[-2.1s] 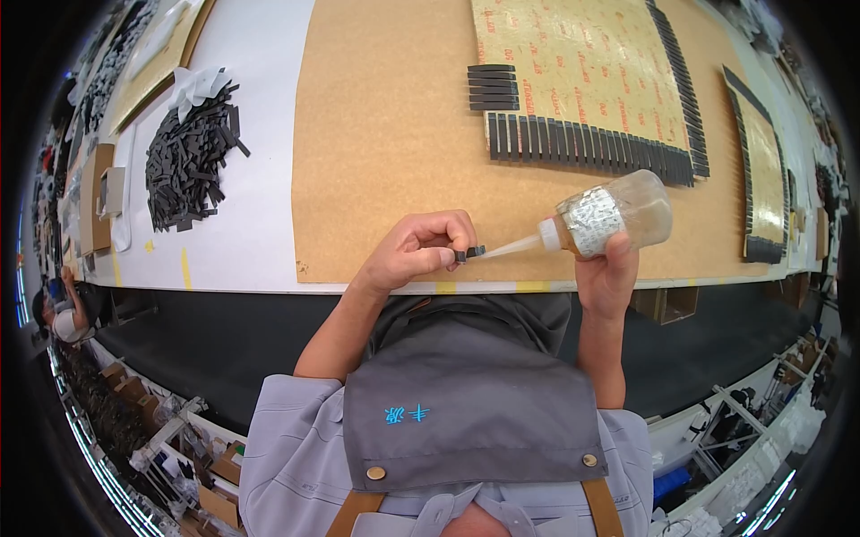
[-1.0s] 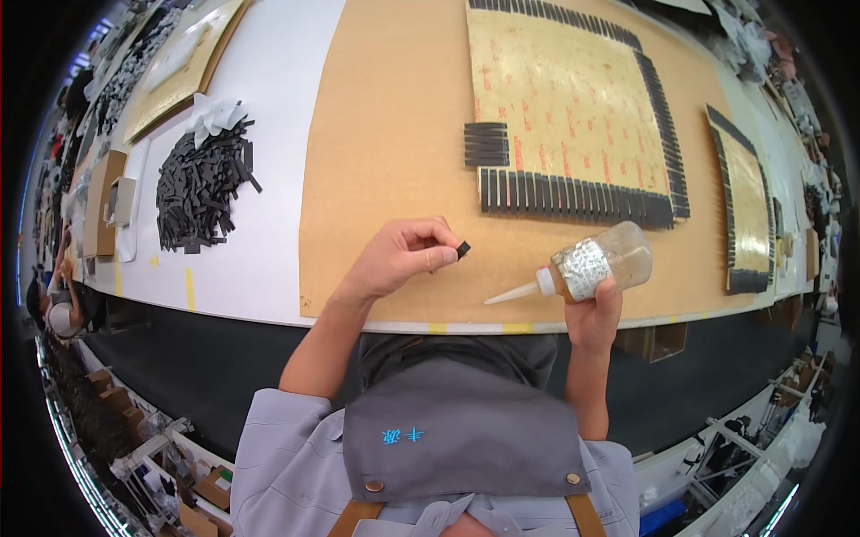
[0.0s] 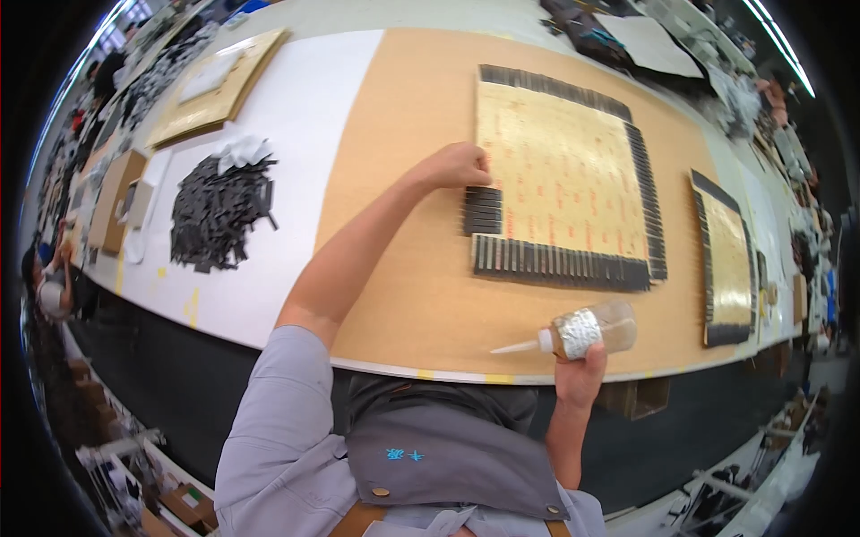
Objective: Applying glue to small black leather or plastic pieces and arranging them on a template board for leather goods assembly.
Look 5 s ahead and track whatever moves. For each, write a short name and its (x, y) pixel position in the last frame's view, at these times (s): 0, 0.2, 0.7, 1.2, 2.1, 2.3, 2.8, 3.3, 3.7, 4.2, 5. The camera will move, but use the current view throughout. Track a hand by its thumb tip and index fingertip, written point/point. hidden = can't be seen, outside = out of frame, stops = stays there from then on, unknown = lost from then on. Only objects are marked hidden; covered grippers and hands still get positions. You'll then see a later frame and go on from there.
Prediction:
clear glue bottle with foil wrap: (589, 332) (605, 338) (592, 318) (595, 305) (601, 324) (599, 319) (591, 318) (576, 315) stops
small black leather strip: hidden hidden hidden (304, 184) (403, 256) (430, 306) (461, 340) stops
left hand: (490, 179)/(484, 179) (451, 177)/(448, 175) (291, 191)/(287, 190) (295, 192)/(297, 190) (391, 263)/(387, 259) (428, 304)/(429, 305) (463, 341)/(461, 346) stops
right hand: (607, 352)/(593, 315) (619, 353)/(604, 318) (606, 336)/(593, 298) (609, 322)/(594, 286) (621, 345)/(603, 304) (622, 336)/(603, 298) (606, 330)/(595, 298) (591, 329)/(578, 297) (582, 330)/(575, 297) stops

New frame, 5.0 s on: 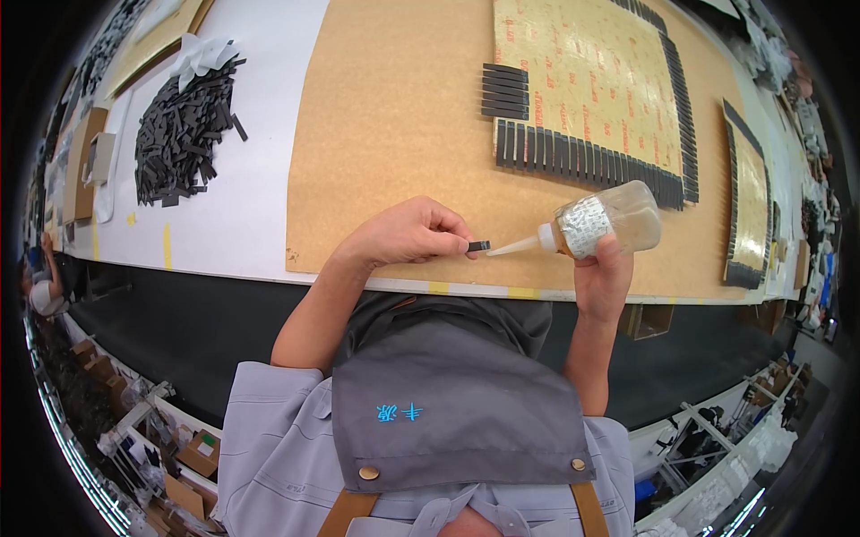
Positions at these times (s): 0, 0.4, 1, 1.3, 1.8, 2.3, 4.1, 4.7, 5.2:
clear glue bottle with foil wrap: (601, 222) (615, 222) (596, 223) (595, 223) (593, 225) hidden (624, 243) (614, 229) (629, 224)
small black leather strip: (476, 247) (466, 247) (461, 255) (463, 255) (462, 257) (463, 257) (506, 62) stops
small black leather strip: hidden hidden hidden hidden hidden hidden hidden (269, 124) (462, 213)
left hand: (466, 249)/(468, 258) (456, 246)/(463, 247) (442, 258)/(446, 260) (444, 259)/(446, 260) (445, 262)/(447, 261) (444, 261)/(445, 262) (492, 48)/(481, 48) (262, 135)/(259, 134) (458, 219)/(463, 220)
right hand: (616, 241)/(603, 200) (636, 245)/(613, 200) (619, 248)/(593, 200) (617, 248)/(593, 200) (611, 249)/(591, 202) unknown

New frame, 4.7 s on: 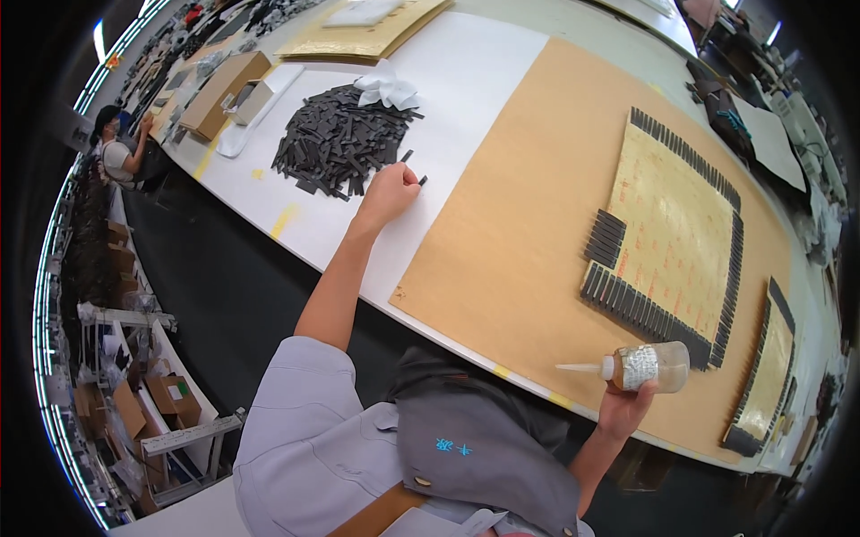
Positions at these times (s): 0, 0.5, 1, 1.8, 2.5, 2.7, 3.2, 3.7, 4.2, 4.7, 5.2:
small black leather strip: (421, 181) (551, 316) (553, 347) (553, 346) (554, 347) (554, 346) (550, 338) (555, 333) (552, 351) stops
left hand: (412, 187)/(408, 184) (540, 321)/(541, 324) (539, 349)/(536, 355) (539, 348)/(536, 354) (540, 347)/(535, 352) (539, 346)/(534, 350) (537, 345)/(541, 343) (531, 337)/(536, 338) (529, 351)/(526, 356) stops
right hand: (656, 386)/(651, 350) (669, 382)/(666, 347) (655, 375)/(654, 344) (643, 371)/(647, 342) (648, 376)/(651, 347) (649, 377)/(652, 346) (665, 390)/(657, 350) (663, 386)/(659, 348) (654, 387)/(652, 346) stops

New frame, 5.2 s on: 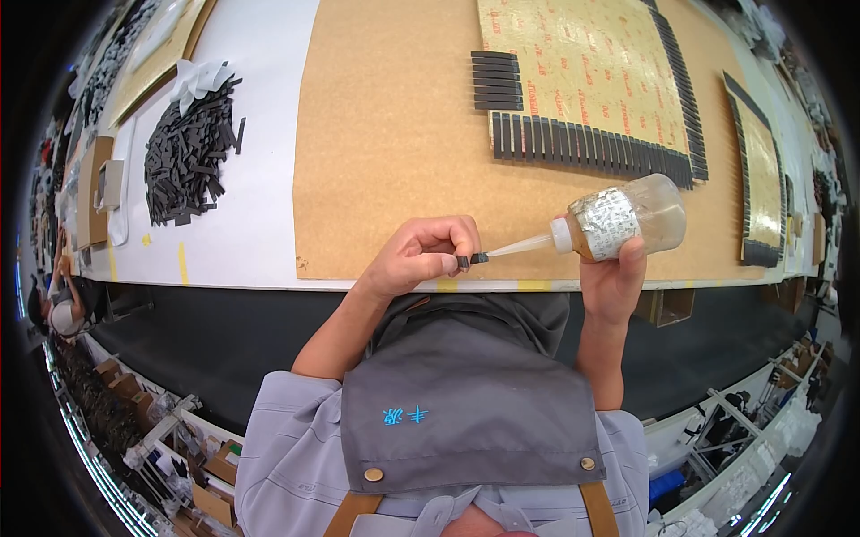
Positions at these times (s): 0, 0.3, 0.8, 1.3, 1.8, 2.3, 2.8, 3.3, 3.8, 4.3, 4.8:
clear glue bottle with foil wrap: (621, 220) (618, 219) (620, 224) (622, 222) (643, 233) (630, 224) (627, 208) (646, 213) (648, 217) (645, 214) (623, 210)
small black leather strip: (473, 259) (473, 258) (475, 262) (473, 207) (493, 40) stops
small black leather strip: (241, 136) (241, 136) (241, 136) (241, 136) (241, 136) (241, 136) (247, 134) (394, 178) (452, 207) (488, 243) (495, 250)
left hand: (454, 265)/(458, 265) (456, 262)/(457, 265) (454, 270)/(459, 266) (460, 219)/(462, 219) (486, 45)/(476, 46) (476, 38)/(469, 37) (246, 139)/(245, 138) (404, 172)/(410, 172) (446, 202)/(465, 196) (484, 245)/(487, 246) (484, 250)/(486, 254)
right hand: (641, 247)/(617, 192) (639, 246)/(616, 193) (639, 253)/(612, 196) (645, 252)/(613, 198) (662, 259)/(637, 211) (653, 251)/(627, 207) (648, 230)/(620, 182) (677, 243)/(645, 188) (678, 243)/(647, 191) (666, 239)/(646, 189) (640, 231)/(621, 188)

